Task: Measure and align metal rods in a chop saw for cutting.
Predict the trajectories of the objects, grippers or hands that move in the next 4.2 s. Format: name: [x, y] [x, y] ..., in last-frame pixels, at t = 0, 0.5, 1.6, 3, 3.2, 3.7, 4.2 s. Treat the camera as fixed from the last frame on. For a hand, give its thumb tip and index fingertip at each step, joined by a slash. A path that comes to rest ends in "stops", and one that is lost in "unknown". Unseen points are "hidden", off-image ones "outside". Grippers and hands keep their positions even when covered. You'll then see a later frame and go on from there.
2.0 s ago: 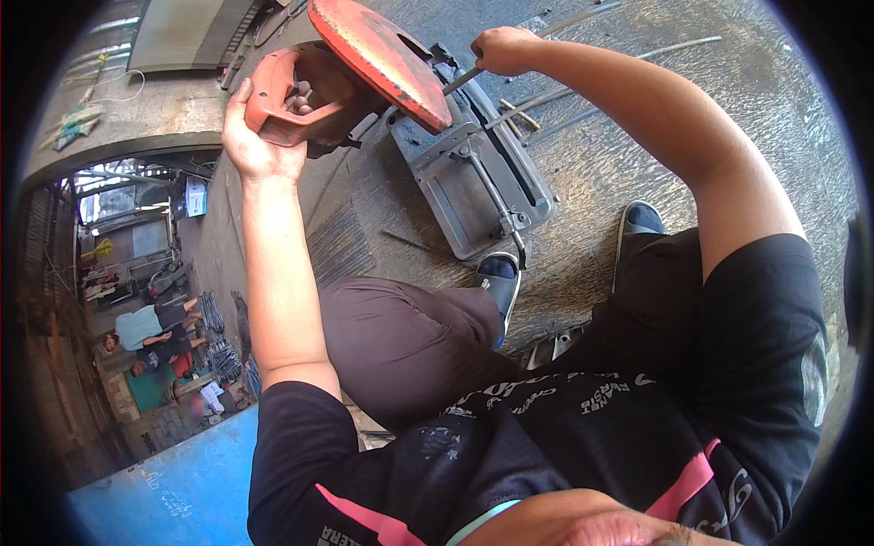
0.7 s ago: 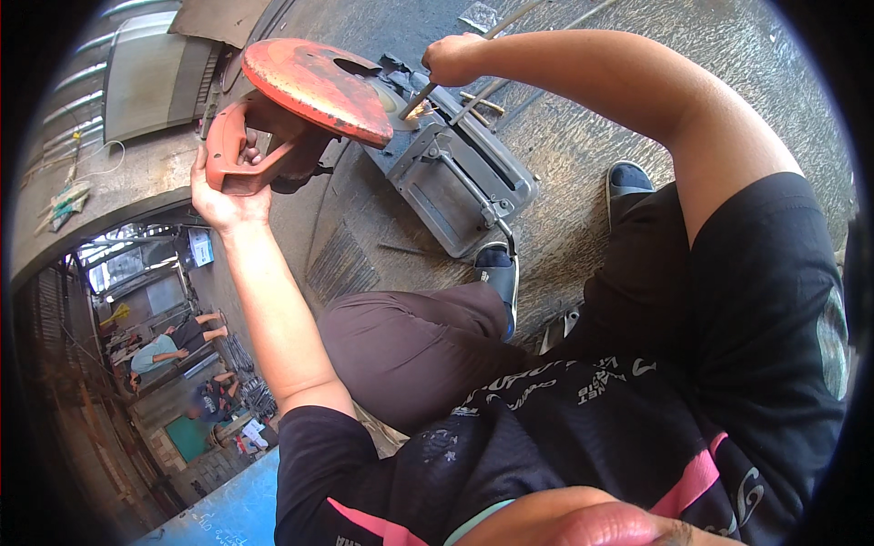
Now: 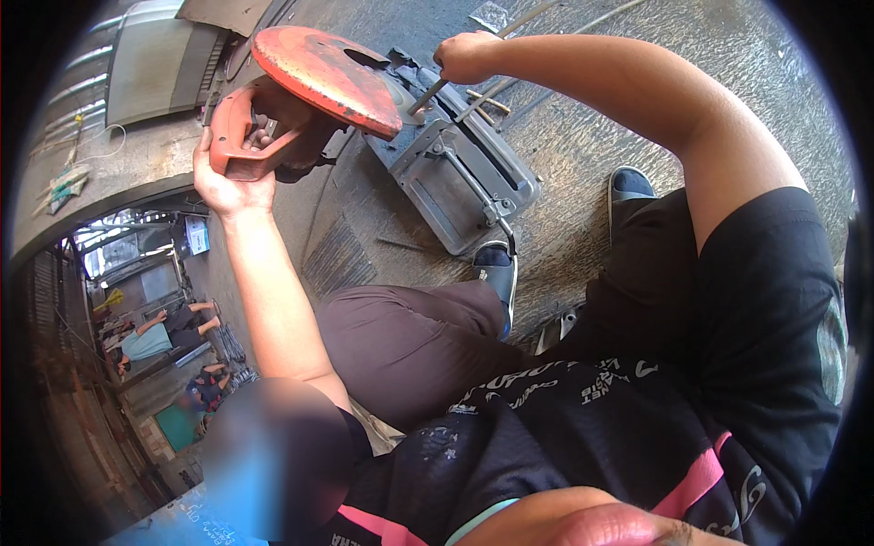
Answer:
short metal rod: [481, 48] [487, 39] [491, 46] [278, 255] [288, 302] [299, 254] [266, 135]
orange chop saw head: [306, 98] [305, 99] [306, 101] [236, 179] stops
left hand: [205, 136]/[237, 110] [205, 136]/[237, 110] [207, 133]/[237, 107] [157, 300]/[174, 206] [180, 301]/[200, 251] [171, 203]/[196, 197] [196, 277]/[227, 237]
right hand: [451, 74]/[447, 70] [451, 73]/[450, 70] [450, 75]/[452, 70] [204, 190]/[244, 240] [230, 232]/[270, 254] [304, 248]/[253, 272] [278, 197]/[300, 169]

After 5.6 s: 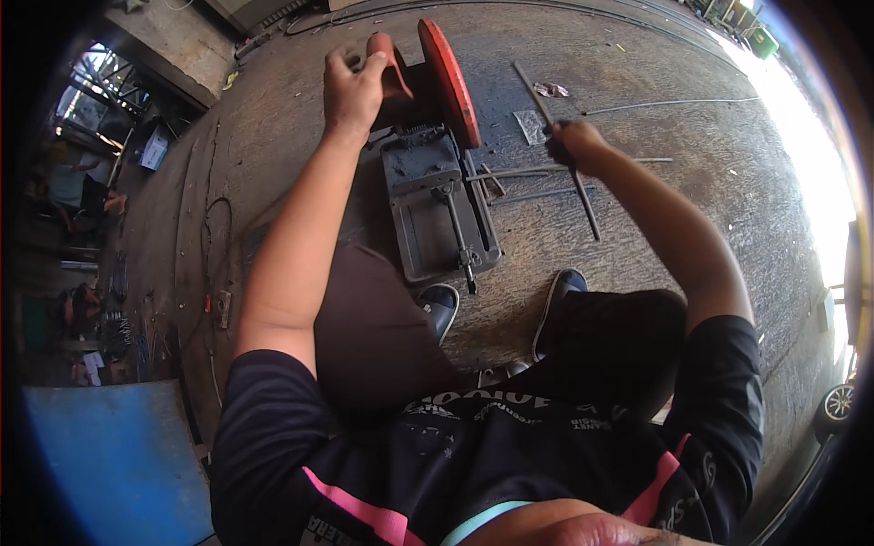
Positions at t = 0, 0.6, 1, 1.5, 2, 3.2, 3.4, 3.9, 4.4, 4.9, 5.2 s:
short metal rod: [561, 146] [520, 204] [499, 208] [498, 219] stops
left hand: [375, 50]/[365, 49] [362, 22]/[382, 30] [362, 27]/[378, 35] [364, 28]/[379, 35] [363, 30]/[381, 35] [372, 23]/[385, 36] [370, 26]/[379, 36] stops
right hand: [549, 131]/[542, 139] [510, 187]/[508, 190] [495, 190]/[487, 197] [490, 197]/[480, 206] [488, 198]/[482, 207] [487, 201]/[493, 191] [486, 200]/[492, 194] [489, 200]/[487, 200] [487, 196]/[486, 201] [484, 189]/[490, 190] [483, 192]/[487, 193]

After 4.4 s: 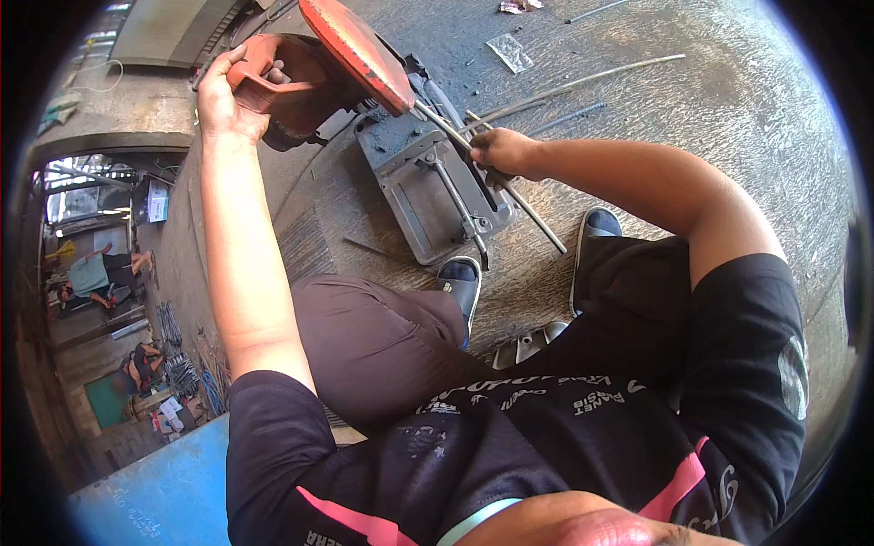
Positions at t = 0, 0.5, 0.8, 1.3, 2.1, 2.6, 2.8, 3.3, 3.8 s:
short metal rod: [493, 172] [496, 167] [497, 174] [490, 180] [509, 70] stops
right hand: [472, 157]/[473, 162] [465, 152]/[474, 149] [464, 156]/[472, 153] [465, 152]/[465, 162] [478, 79]/[475, 77] [477, 77]/[473, 75] stops

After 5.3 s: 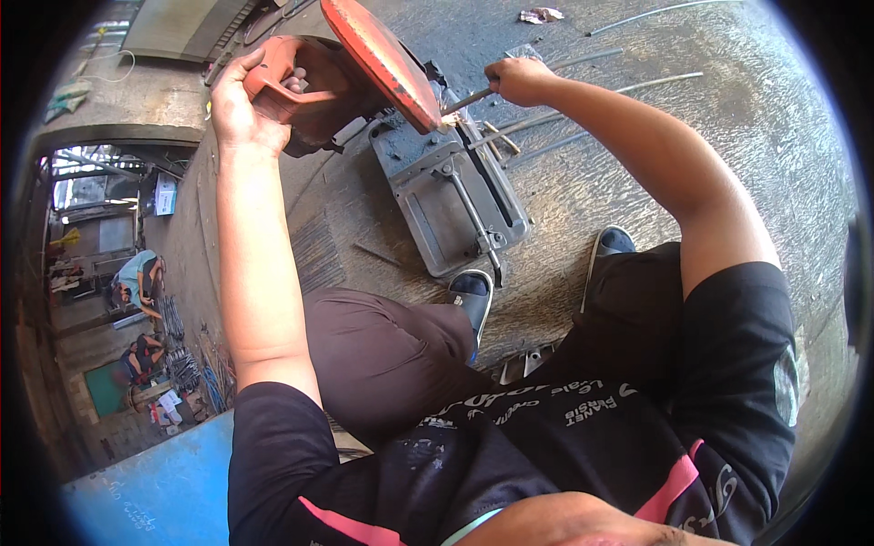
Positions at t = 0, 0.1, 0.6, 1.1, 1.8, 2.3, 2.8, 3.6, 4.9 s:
short metal rod: [527, 76] [529, 75] [529, 80] [530, 80] [531, 79] [530, 78] [529, 77] [532, 78] [344, 245]
left hand: [256, 52]/[279, 49] [258, 54]/[282, 49] [257, 55]/[284, 47] [257, 55]/[285, 49] [259, 56]/[286, 49] [258, 55]/[283, 49] [258, 55]/[284, 49] [259, 55]/[283, 50] [246, 218]/[297, 168]
right hand: [496, 87]/[493, 82] [497, 88]/[494, 82] [497, 89]/[496, 85] [499, 88]/[496, 84] [498, 89]/[495, 86] [498, 89]/[493, 83] [497, 89]/[496, 85] [497, 90]/[496, 85] [325, 157]/[312, 200]

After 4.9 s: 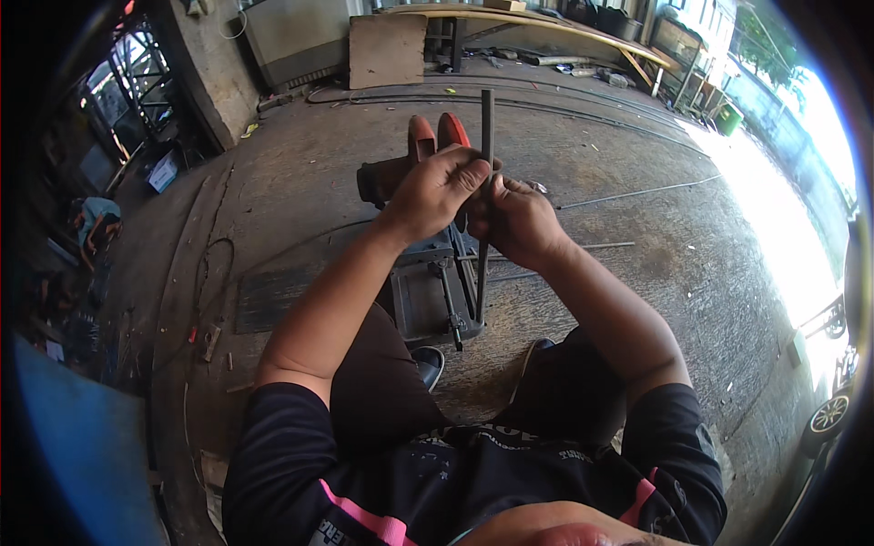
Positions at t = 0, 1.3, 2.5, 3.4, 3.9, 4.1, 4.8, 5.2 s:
short metal rod: [485, 205] [508, 171] [411, 167] [284, 257] [283, 272] [281, 268] [272, 329] [273, 331]
left hand: [482, 166]/[490, 170] [404, 121]/[442, 109] [394, 141]/[406, 154] [271, 243]/[280, 246] [270, 268]/[276, 272] [265, 265]/[271, 271] [260, 322]/[255, 331] [259, 326]/[256, 334]
right hand: [498, 173]/[478, 185] [506, 179]/[507, 174] [443, 170]/[427, 187] [308, 261]/[308, 252] [300, 267]/[299, 266] [296, 263]/[295, 262] [290, 330]/[291, 324] [293, 330]/[291, 327]

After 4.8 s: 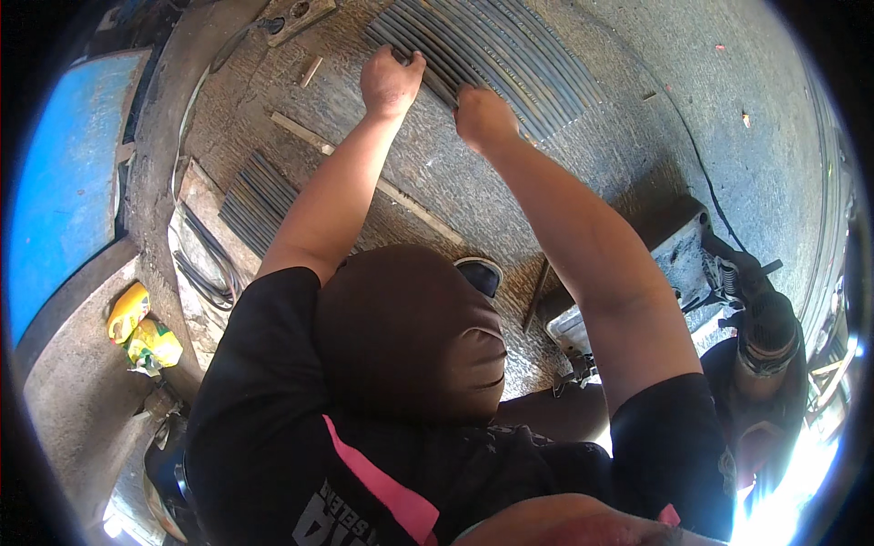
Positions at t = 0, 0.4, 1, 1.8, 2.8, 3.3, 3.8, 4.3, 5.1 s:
left hand: [422, 55]/[400, 53] [413, 56]/[396, 58] [413, 57]/[392, 58] [409, 51]/[386, 51] [556, 192]/[548, 195] [661, 412]/[662, 378] outside [542, 538]/[546, 532] [557, 516]/[560, 508]
right hand: [457, 114]/[468, 103] [464, 122]/[463, 106] [473, 126]/[467, 113] [466, 113]/[461, 103] [545, 274]/[541, 245] outside/[505, 545] outside/[549, 544] [563, 529]/[575, 522] [576, 509]/[586, 500]

